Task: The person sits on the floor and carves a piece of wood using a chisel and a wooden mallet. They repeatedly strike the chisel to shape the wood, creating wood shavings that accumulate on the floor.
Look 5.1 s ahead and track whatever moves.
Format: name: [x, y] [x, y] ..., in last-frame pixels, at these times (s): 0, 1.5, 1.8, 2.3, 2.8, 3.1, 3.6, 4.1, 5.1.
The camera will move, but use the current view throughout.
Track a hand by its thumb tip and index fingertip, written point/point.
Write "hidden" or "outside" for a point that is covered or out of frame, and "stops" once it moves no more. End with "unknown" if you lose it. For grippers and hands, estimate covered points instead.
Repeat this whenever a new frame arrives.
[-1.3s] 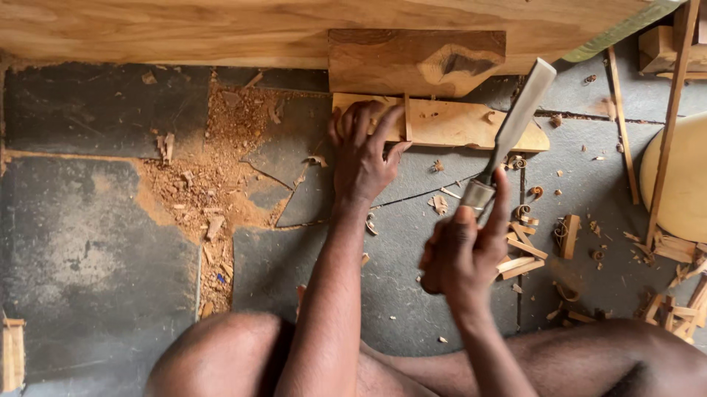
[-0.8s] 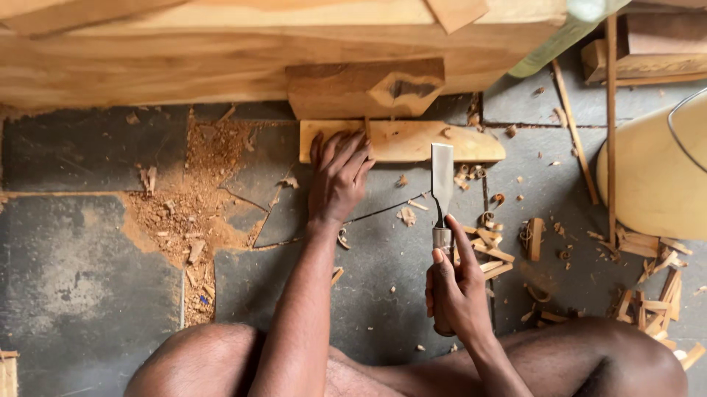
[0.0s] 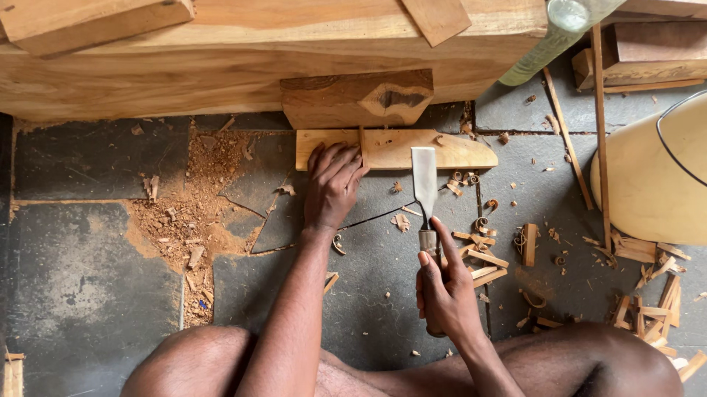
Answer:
wide chisel with wooden handle: [428, 226] [393, 231] [391, 230] [389, 232] [387, 231] [386, 227] [375, 189] [420, 195] [392, 228]
left hand: [363, 167]/[361, 161] [364, 177]/[356, 149] [365, 176]/[358, 149] [363, 175]/[350, 140] [366, 173]/[350, 138] [369, 173]/[350, 138] [366, 175]/[350, 138] [377, 172]/[348, 138] [372, 173]/[349, 138]
right hand: [421, 259]/[436, 220] [390, 265]/[398, 225] [389, 266]/[398, 225] [386, 263]/[396, 225] [383, 260]/[395, 221] [383, 258]/[396, 221] [371, 219]/[382, 185] [398, 232]/[426, 196] [388, 260]/[400, 222]

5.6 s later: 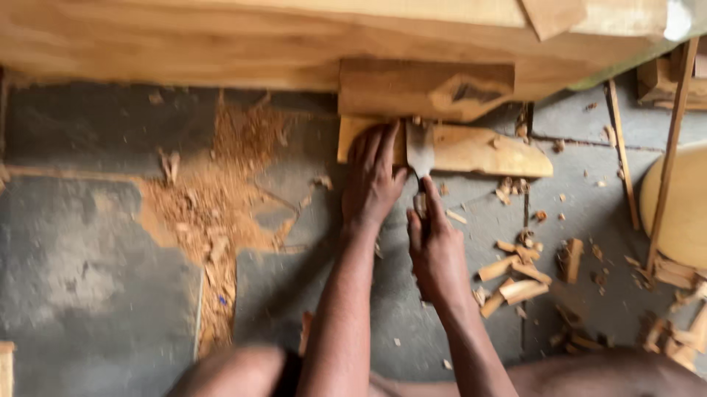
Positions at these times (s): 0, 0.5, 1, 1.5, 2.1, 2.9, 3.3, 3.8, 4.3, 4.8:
wide chisel with wooden handle: [421, 187] [467, 230] [452, 235] [451, 235] [450, 236] [437, 227] [434, 197] [510, 209] [461, 226] [473, 226]
small thin wooden strip: [412, 138] [414, 139] [423, 140] [426, 138] [428, 140] [426, 137] [430, 121] [426, 138] [410, 133] [409, 138]
left hand: [407, 170]/[393, 118] [419, 164]/[409, 136] [421, 168]/[411, 140] [422, 166]/[411, 148] [423, 167]/[414, 145] [419, 166]/[412, 145] [420, 166]/[409, 132] [428, 165]/[422, 137] [424, 165]/[415, 146] [415, 166]/[402, 143]
right hand: [412, 215]/[430, 179] [453, 265]/[480, 222] [441, 273]/[459, 231] [432, 282]/[468, 232] [442, 278]/[465, 235] [430, 266]/[454, 224] [427, 238]/[451, 205] [469, 248]/[512, 212] [457, 274]/[481, 232] [464, 275]/[489, 232]

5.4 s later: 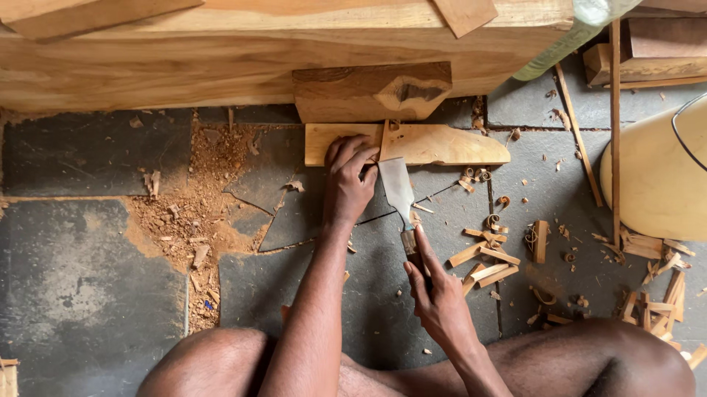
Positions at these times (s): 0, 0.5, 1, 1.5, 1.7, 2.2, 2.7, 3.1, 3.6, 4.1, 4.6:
wide chisel with wooden handle: [408, 226] [417, 226] [413, 226] [407, 227] [404, 223] [395, 187] [447, 191] [427, 220] [408, 227] [403, 218] [388, 182]
left hand: [375, 169]/[374, 150] [386, 166]/[379, 153] [384, 166]/[374, 145] [385, 164]/[376, 142] [385, 163]/[375, 141] [383, 164]/[372, 132] [391, 159]/[378, 131] [393, 163]/[384, 143] [383, 165]/[374, 137] [383, 166]/[372, 135] [377, 164]/[371, 133]
right hand: [407, 268]/[421, 224] [415, 269]/[431, 228] [410, 267]/[427, 225] [404, 264]/[420, 224] [401, 262]/[418, 223] [391, 221]/[411, 183] [419, 230]/[455, 194] [422, 263]/[441, 223] [407, 266]/[423, 224] [402, 254]/[416, 215] [381, 211]/[401, 173]

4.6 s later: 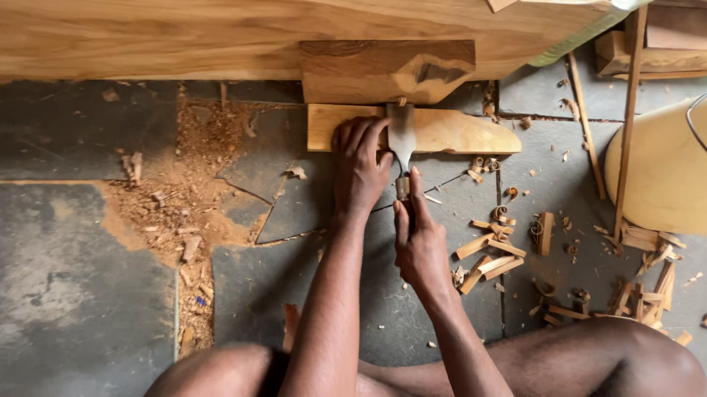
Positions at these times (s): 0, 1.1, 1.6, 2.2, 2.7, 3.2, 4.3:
wide chisel with wooden handle: [403, 174] [454, 214] [452, 214] [449, 215] [438, 216] [433, 217] [425, 225]
small thin wooden strip: hidden [374, 122] [386, 125] [387, 127] [390, 127] [393, 128] [398, 130]
left hand: [388, 153]/[385, 120] [385, 152]/[381, 147] [396, 155]/[392, 139] [391, 164]/[383, 133] [393, 153]/[386, 135] [395, 153]/[397, 131] [395, 158]/[394, 127]
right hand: [395, 204]/[417, 165] [451, 258]/[470, 216] [448, 256]/[469, 215] [445, 256]/[465, 215] [436, 260]/[454, 216] [433, 262]/[449, 220] [424, 268]/[440, 225]

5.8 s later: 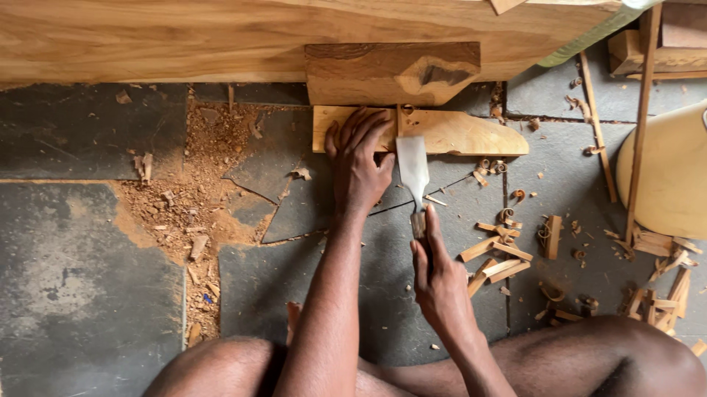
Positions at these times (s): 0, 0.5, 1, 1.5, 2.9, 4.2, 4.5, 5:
wide chisel with wooden handle: [419, 208] [412, 189] [411, 178] [429, 215] [415, 196] [454, 208] [443, 213] [467, 210]
left hand: [393, 157]/[387, 122] [394, 156]/[383, 112] [394, 156]/[382, 114] [399, 155]/[384, 116] [393, 155]/[382, 113] [395, 152]/[387, 132] [394, 152]/[385, 120] [381, 146]/[396, 142]
right hand: [416, 245]/[434, 206] [407, 223]/[428, 184] [408, 216]/[436, 181] [429, 260]/[445, 218] [413, 234]/[430, 195] [451, 251]/[471, 207] [439, 255]/[455, 212] [463, 252]/[481, 212]

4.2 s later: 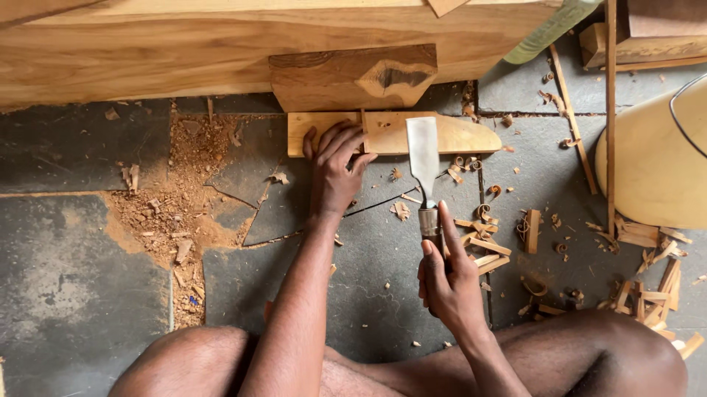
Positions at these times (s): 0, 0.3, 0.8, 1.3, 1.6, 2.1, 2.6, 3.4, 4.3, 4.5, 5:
wide chisel with wooden handle: [429, 205] [419, 211] [442, 208] [434, 208] [414, 210] [412, 209] [399, 206] [402, 208] [403, 210] [403, 211] [396, 205]
small thin wooden strip: [365, 131] [368, 128] [370, 132] [372, 135] [373, 122] [370, 122] [373, 126] stops
left hand: [375, 154]/[365, 135] [374, 155]/[363, 124] [361, 149]/[376, 145] [369, 137]/[371, 129] [378, 131]/[365, 130] [374, 159]/[372, 127] [372, 157]/[365, 119] [379, 156]/[369, 130] [379, 156]/[361, 119] stops
right hand: [425, 247]/[445, 205] [416, 252]/[432, 210] [438, 249]/[457, 209] [431, 248]/[450, 209] [414, 250]/[431, 212] [409, 249]/[427, 210] [400, 247]/[413, 206] [401, 246]/[416, 207] [404, 246]/[417, 212] [403, 248]/[416, 213] [394, 243]/[410, 205]

